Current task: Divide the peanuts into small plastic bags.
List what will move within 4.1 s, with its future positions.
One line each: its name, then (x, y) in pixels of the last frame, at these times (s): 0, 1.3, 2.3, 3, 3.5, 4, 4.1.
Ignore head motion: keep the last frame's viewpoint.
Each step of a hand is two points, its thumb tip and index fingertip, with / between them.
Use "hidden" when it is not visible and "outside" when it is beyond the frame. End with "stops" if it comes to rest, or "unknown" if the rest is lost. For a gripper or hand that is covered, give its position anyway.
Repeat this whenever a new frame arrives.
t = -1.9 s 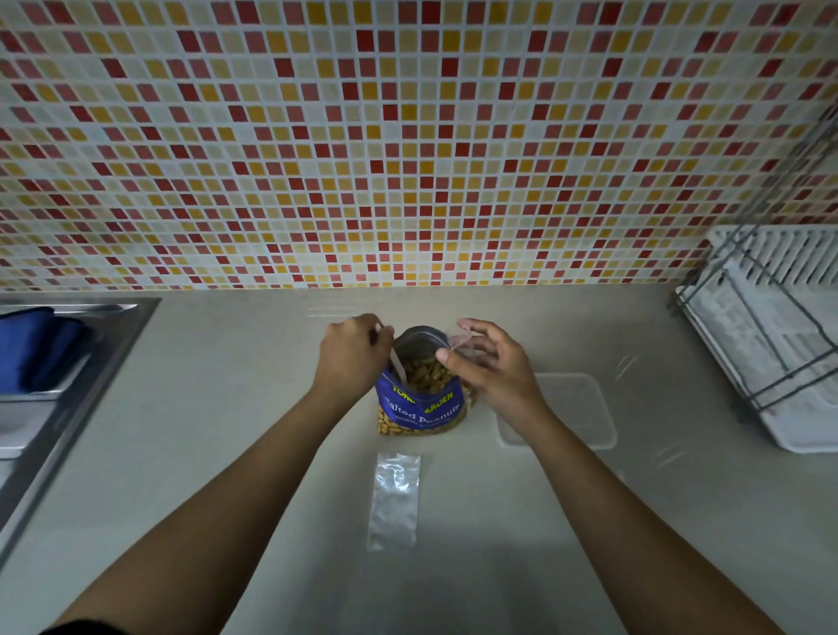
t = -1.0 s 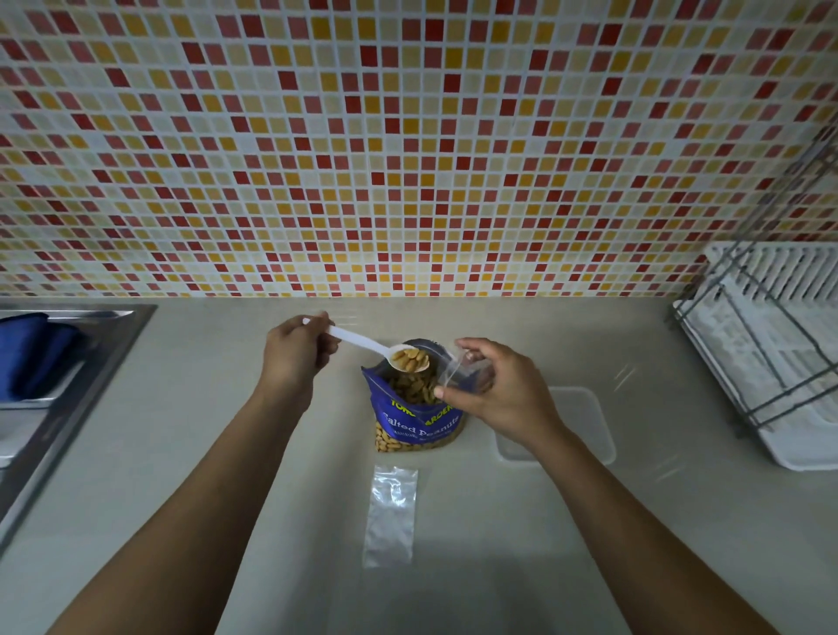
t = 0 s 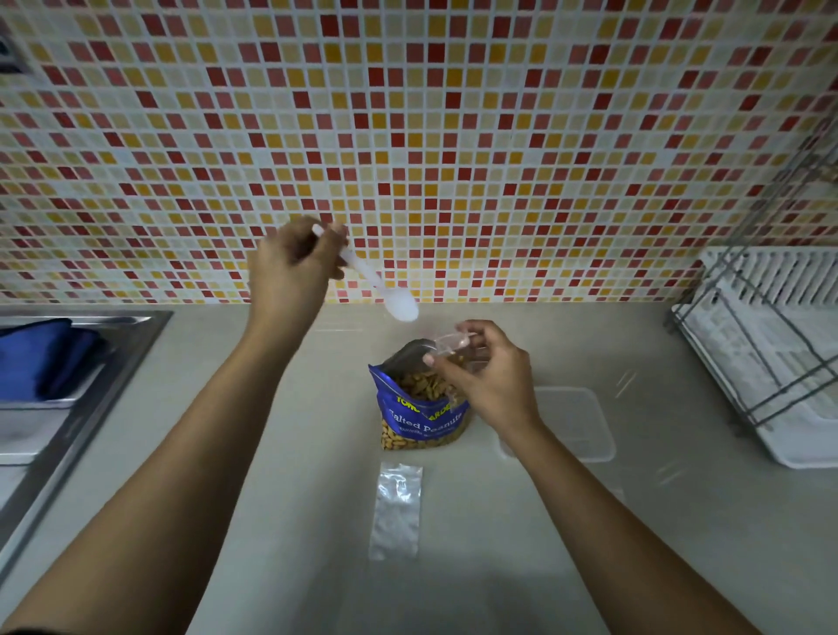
white plastic spoon: (369, 275) (385, 368) stops
small clear zip bag: (458, 356) (576, 515) (566, 532) stops
small clear zip bag: (397, 511) (397, 511) (397, 511) (405, 516) (413, 456) (430, 426) (428, 423)
left hand: (343, 239)/(353, 255) (568, 544)/(549, 516) (397, 492)/(398, 462) (402, 507)/(401, 505) (394, 440)/(401, 445) (393, 412)/(403, 394) (392, 410)/(402, 391)
right hand: (428, 356)/(456, 330) (580, 485)/(580, 480) (445, 527)/(457, 478) (437, 525)/(459, 472) (430, 461)/(436, 457) (453, 432)/(461, 421) (453, 428)/(461, 419)

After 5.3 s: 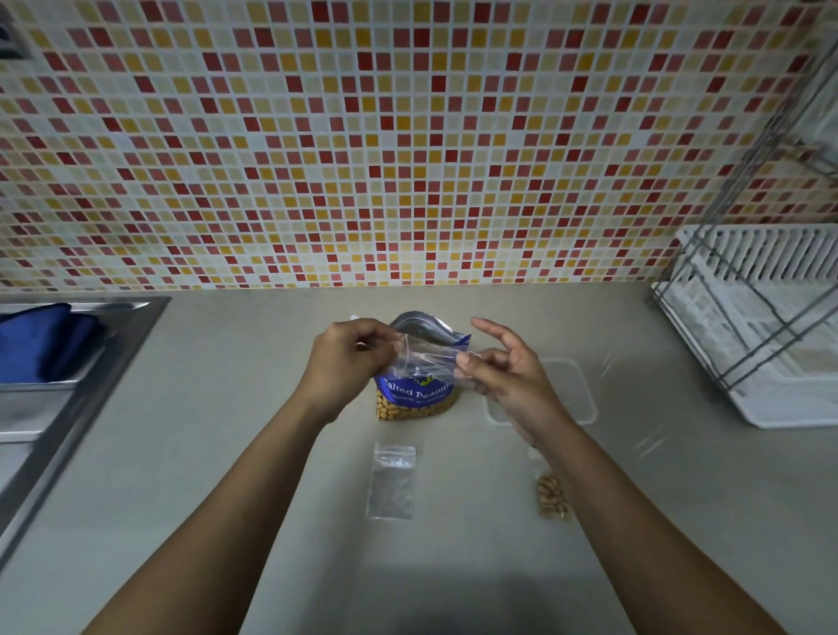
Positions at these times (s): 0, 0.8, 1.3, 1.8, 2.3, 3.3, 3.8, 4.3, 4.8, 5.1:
white plastic spoon: (379, 338) (379, 338) (379, 338) hidden hidden (387, 346) (368, 329) (365, 299) (377, 242) (374, 291)
small clear zip bag: (429, 361) (437, 355) (465, 347) (464, 345) (463, 347) (459, 341) (453, 333) (435, 322) (434, 309) (458, 312)
left hand: (389, 345)/(401, 336) (417, 346)/(402, 315) (359, 312)/(343, 316) (392, 298)/(390, 304) (401, 309)/(393, 316) (355, 317)/(363, 328) (327, 307)/(337, 313) (323, 270)/(331, 274) (356, 202)/(361, 214) (359, 264)/(365, 272)
right hand: (458, 357)/(469, 322) (411, 385)/(427, 329) (438, 362)/(451, 327) (441, 360)/(450, 335) (441, 361)/(449, 334) (438, 358)/(447, 328) (429, 355)/(445, 317) (410, 342)/(426, 309) (410, 315)/(431, 284) (439, 313)/(457, 290)

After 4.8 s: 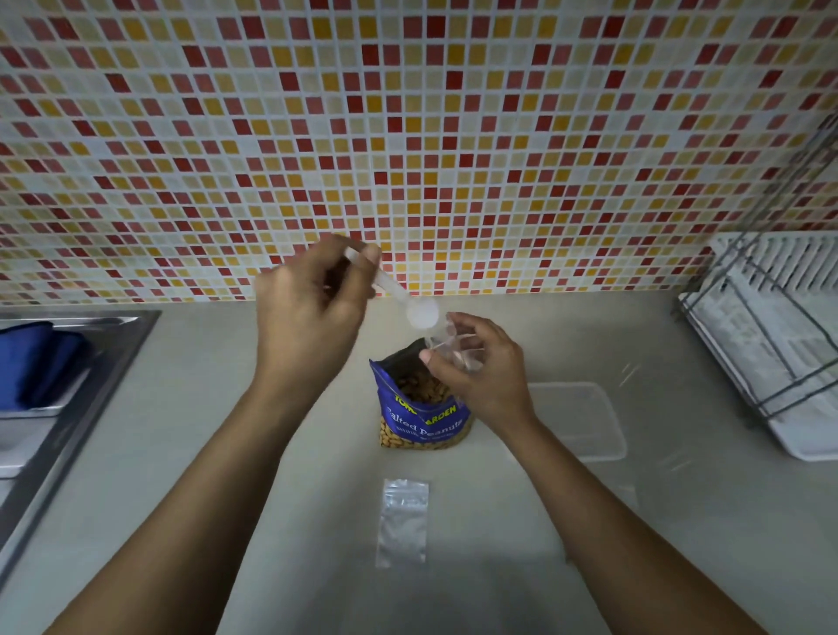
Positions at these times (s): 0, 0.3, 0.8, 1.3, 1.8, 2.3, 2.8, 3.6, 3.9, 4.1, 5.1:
white plastic spoon: (392, 285) (384, 327) (401, 369) (402, 376) (368, 336) (405, 320) (389, 346) (381, 363) stops
small clear zip bag: (454, 351) (483, 355) (488, 390) (487, 388) (469, 370) (449, 370) (480, 377) (536, 461) (540, 514) (535, 528) (538, 530)
left hand: (366, 239)/(371, 250) (367, 297)/(373, 304) (382, 341)/(387, 352) (364, 349)/(377, 359) (317, 312)/(330, 316) (392, 279)/(395, 291) (364, 310)/(369, 318) (528, 480)/(532, 484) (540, 512)/(534, 532) (537, 528)/(531, 540) (400, 507)/(398, 484)
right hand: (425, 352)/(448, 315) (459, 353)/(478, 323) (461, 384)/(475, 361) (460, 384)/(477, 358) (441, 382)/(462, 341) (412, 376)/(434, 336) (453, 368)/(479, 335) (555, 433)/(559, 429) (565, 481)/(564, 482) (589, 523)/(578, 507) (464, 548)/(459, 509)

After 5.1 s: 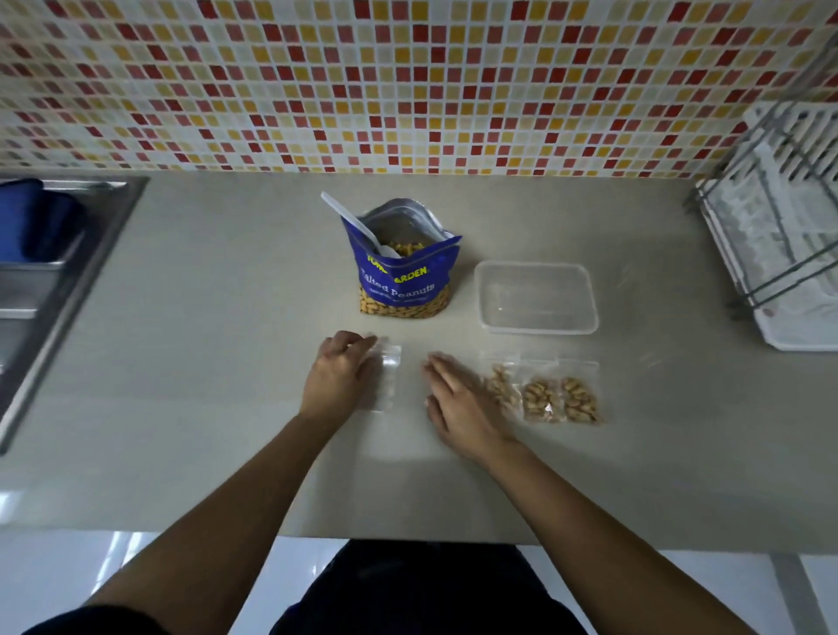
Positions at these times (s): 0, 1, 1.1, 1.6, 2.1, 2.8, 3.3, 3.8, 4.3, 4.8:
small clear zip bag: (381, 376) (366, 346) (363, 325) (395, 287) (420, 274) (423, 282) (401, 265) (406, 240) (412, 215) (410, 216)
left hand: (371, 360)/(372, 343) (358, 343)/(347, 338) (346, 325)/(324, 315) (361, 277)/(343, 252) (387, 270)/(388, 252) (396, 270)/(394, 276) (356, 254)/(367, 247) (370, 223)/(374, 233) (368, 202)/(375, 206) (374, 211)/(378, 209)
right hand: (427, 397)/(429, 369) (381, 352)/(389, 350) (385, 331)/(396, 327) (434, 290)/(446, 266) (469, 270)/(487, 234) (451, 271)/(467, 247) (433, 260)/(447, 228) (447, 233)/(461, 203) (456, 210)/(467, 174) (383, 247)/(406, 164)

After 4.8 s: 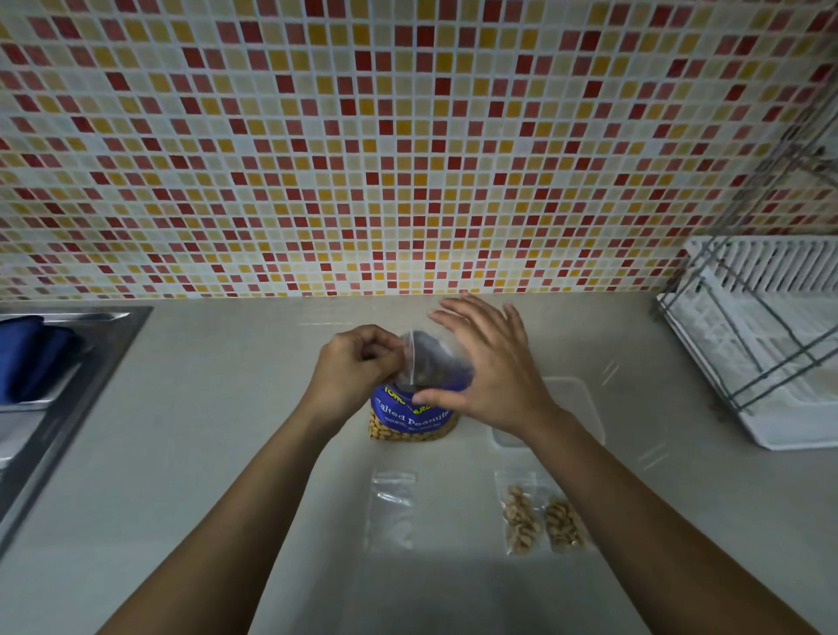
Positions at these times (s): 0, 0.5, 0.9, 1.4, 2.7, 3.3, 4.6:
white plastic spoon: hidden hidden (389, 360) (396, 360) (365, 312) (354, 273) (370, 353)
small clear zip bag: (437, 361) (434, 356) (462, 346) (468, 363) (431, 348) (442, 338) (467, 351)
left hand: (399, 354)/(403, 352) (400, 337)/(398, 344) (373, 338)/(376, 342) (378, 334)/(382, 345) (329, 278)/(336, 286) (321, 232)/(327, 246) (332, 327)/(344, 335)
right hand: (414, 391)/(429, 314) (408, 380)/(421, 335) (434, 360)/(452, 318) (441, 379)/(450, 345) (404, 370)/(424, 330) (418, 343)/(440, 312) (440, 368)/(455, 328)

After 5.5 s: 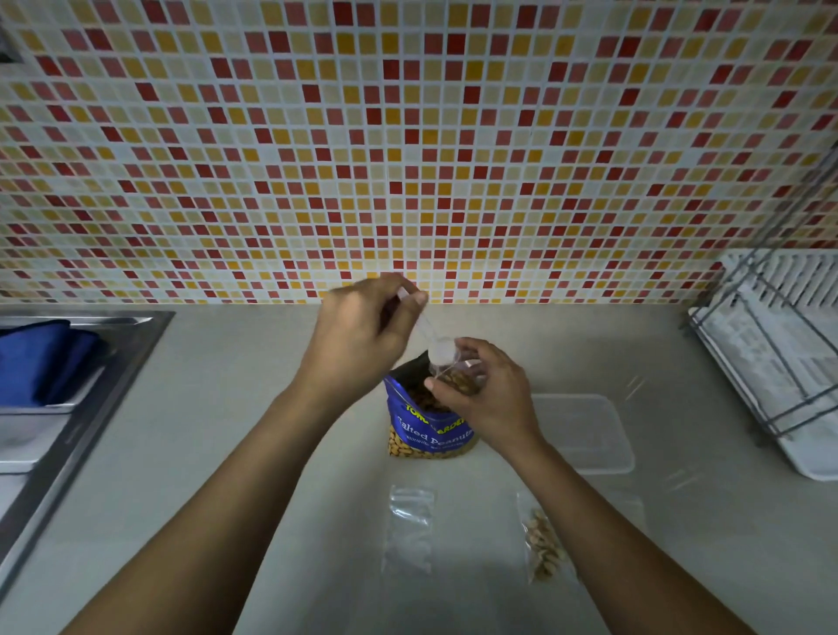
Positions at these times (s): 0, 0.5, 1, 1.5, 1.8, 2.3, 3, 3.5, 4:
white plastic spoon: (426, 325) (397, 374) (392, 369) stops
small clear zip bag: (458, 373) (488, 409) (497, 443) (507, 523) (510, 537) (509, 549) (508, 575) stops
small clear zip bag: (410, 529) (410, 529) (410, 529) (410, 529) (410, 529) (416, 529) (427, 473) (458, 444) (476, 444)
left hand: (419, 288)/(412, 301) (393, 349)/(374, 338) (492, 465)/(485, 449) (496, 537)/(486, 517) (493, 558)/(495, 530) (401, 510)/(403, 483) (410, 484)/(400, 485) (419, 426)/(425, 415) (438, 435)/(435, 408)
right hand: (427, 380)/(452, 341) (465, 381)/(494, 376) (481, 409)/(496, 408) (517, 498)/(520, 485) (521, 510)/(529, 493) (429, 525)/(438, 483) (432, 473)/(444, 463) (486, 442)/(487, 432) (502, 438)/(505, 424)

